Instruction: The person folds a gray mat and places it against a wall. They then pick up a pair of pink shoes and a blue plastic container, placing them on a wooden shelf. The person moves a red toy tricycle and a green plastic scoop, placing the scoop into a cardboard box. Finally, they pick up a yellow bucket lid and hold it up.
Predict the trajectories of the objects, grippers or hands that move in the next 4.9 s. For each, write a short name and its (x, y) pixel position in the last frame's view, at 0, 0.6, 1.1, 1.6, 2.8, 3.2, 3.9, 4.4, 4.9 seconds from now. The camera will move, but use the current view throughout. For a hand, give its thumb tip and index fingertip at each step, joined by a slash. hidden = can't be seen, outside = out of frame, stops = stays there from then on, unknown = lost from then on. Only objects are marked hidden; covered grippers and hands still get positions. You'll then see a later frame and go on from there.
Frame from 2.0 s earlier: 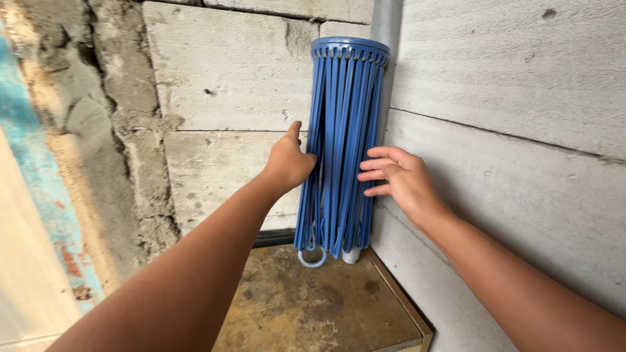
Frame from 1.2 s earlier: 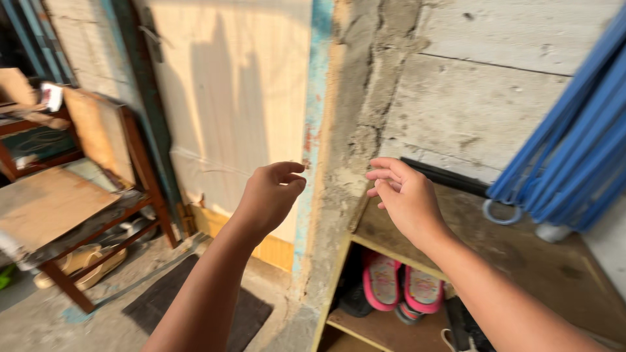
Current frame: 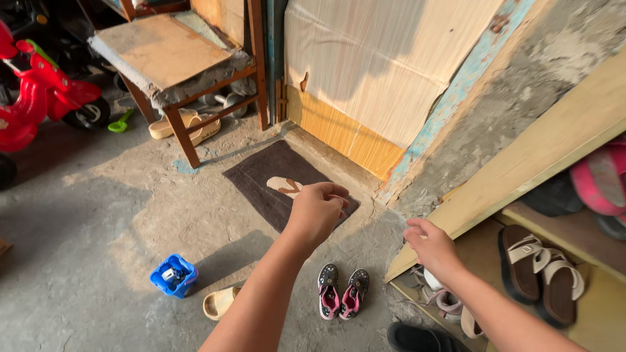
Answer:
pair of black and pink children's sneakers: (342, 292) (342, 292) (358, 296) (350, 294) (299, 292) (286, 278) (283, 284) (300, 280) (353, 246)
blue plastic toy bucket: (174, 277) (174, 277) (174, 277) (174, 277) (174, 277) (174, 277) (172, 259) (236, 246) (295, 225)
left hand: (337, 201)/(347, 194) (316, 252)/(321, 247) (306, 275)/(311, 270) (308, 291)/(312, 289) (269, 293)/(272, 289) (215, 277)/(214, 269) (184, 261)/(174, 264) (247, 252)/(238, 249) (302, 236)/(293, 232)
right hand: (407, 233)/(407, 223) (378, 273)/(378, 267) (368, 302)/(365, 292) (376, 306)/(369, 299) (322, 261)/(316, 273) (303, 288)/(307, 282) (306, 298)/(304, 284) (310, 297)/(317, 293) (355, 257)/(363, 257)

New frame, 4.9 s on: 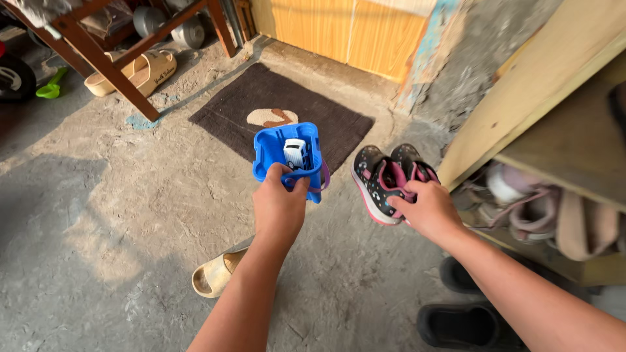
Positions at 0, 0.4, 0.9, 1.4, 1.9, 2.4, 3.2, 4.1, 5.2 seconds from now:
pair of black and pink children's sneakers: (393, 182) (502, 53) hidden hidden hidden hidden hidden hidden hidden
blue plastic toy bucket: (290, 159) (311, 50) hidden hidden hidden hidden hidden hidden hidden
left hand: (305, 180)/(289, 177) (352, 60)/(322, 65) unknown
right hand: (390, 202)/(402, 201) (498, 106)/(516, 97) unknown

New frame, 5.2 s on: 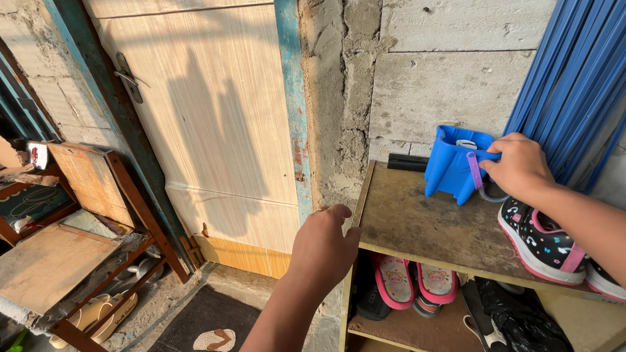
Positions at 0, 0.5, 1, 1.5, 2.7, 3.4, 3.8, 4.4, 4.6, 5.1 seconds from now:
blue plastic toy bucket: (460, 164) (507, 141) outside outside (611, 230) hidden hidden hidden hidden hidden
left hand: (354, 229)/(346, 214) (408, 225)/(400, 211) (519, 234)/(515, 211) (509, 223)/(498, 200) (278, 228)/(264, 215) outside outside outside outside outside
right hand: (483, 164)/(492, 152) (558, 132)/(562, 120) outside outside (348, 254)/(348, 223) outside outside outside outside outside

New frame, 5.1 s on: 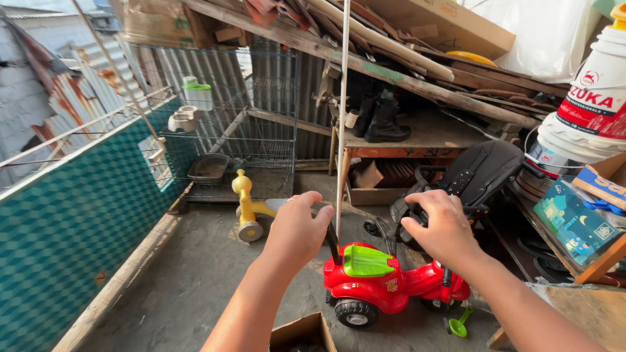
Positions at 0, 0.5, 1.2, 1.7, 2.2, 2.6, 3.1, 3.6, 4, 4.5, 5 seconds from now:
red toy tricycle: (396, 283) (396, 283) (396, 283) (391, 234) (366, 227) (362, 228) (356, 235) (339, 234) (325, 231) (326, 218) (281, 253)
left hand: (330, 208)/(317, 198) (356, 185)/(349, 180) (361, 195)/(355, 192) (351, 204)/(348, 202) (358, 227)/(355, 224) (361, 238)/(358, 234) (344, 240)/(343, 233) (321, 229)/(319, 228) (308, 228)/(306, 226) (345, 219)/(338, 212) (415, 203)/(405, 193)
right hand: (405, 222)/(410, 201) (450, 200)/(454, 190) (426, 248)/(432, 245) (416, 255)/(415, 242) (373, 237)/(375, 240) (370, 226)/(365, 233) (392, 226)/(389, 231) (395, 224)/(394, 228) (399, 222)/(399, 226) (430, 218)/(433, 220) (482, 222)/(489, 223)

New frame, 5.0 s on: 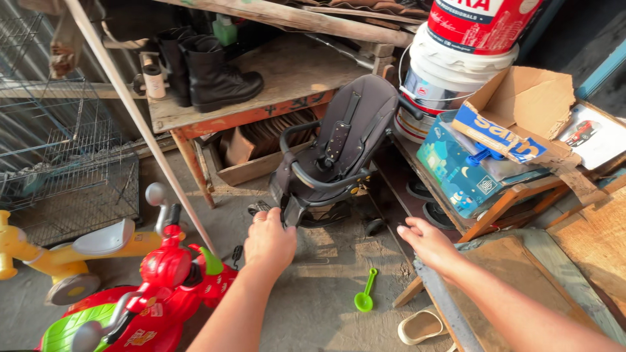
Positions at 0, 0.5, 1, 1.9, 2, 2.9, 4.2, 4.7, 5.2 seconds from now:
green plastic scoop: (365, 296) (365, 296) (365, 296) (376, 248) (377, 248) (371, 244) (365, 240) (346, 237) (341, 243)
pair of cream Youth Balance slides: (423, 329) (423, 329) (423, 329) (423, 329) (423, 329) (423, 329) (439, 279) (378, 271) (361, 264)
left hand: (292, 230)/(275, 211) (330, 214)/(316, 201) (339, 229)/(330, 219) (329, 248)/(325, 241) (329, 249)/(325, 242) (371, 249)/(374, 245) (367, 244)/(366, 238) (345, 241)/(343, 235) (337, 247)/(336, 243)
right hand: (401, 230)/(409, 220) (401, 232)/(407, 227) (389, 239)/(394, 231) (377, 269)/(378, 255) (376, 271)/(378, 257) (389, 248)/(386, 248) (427, 274)/(437, 277) (363, 270)/(377, 268) (363, 266)/(367, 259)

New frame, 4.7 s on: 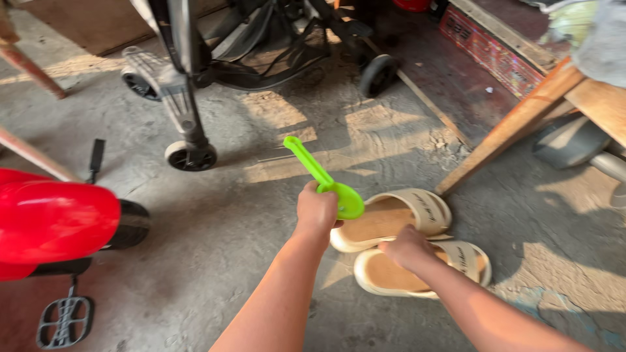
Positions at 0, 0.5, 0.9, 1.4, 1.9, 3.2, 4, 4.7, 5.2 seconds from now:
green plastic scoop: (333, 190) (322, 205) (330, 201) (320, 204) (302, 197) hidden hidden hidden hidden
pair of cream Youth Balance slides: (411, 243) (376, 238) (370, 237) (374, 250) (394, 241) hidden hidden hidden hidden
left hand: (332, 194)/(326, 179) (315, 208)/(312, 199) (327, 208)/(335, 199) (314, 214)/(316, 200) (297, 207)/(299, 187) unknown
right hand: (378, 245)/(404, 235) (382, 244)/(385, 224) (367, 236)/(385, 205) (366, 258)/(361, 227) (374, 218)/(381, 216) unknown

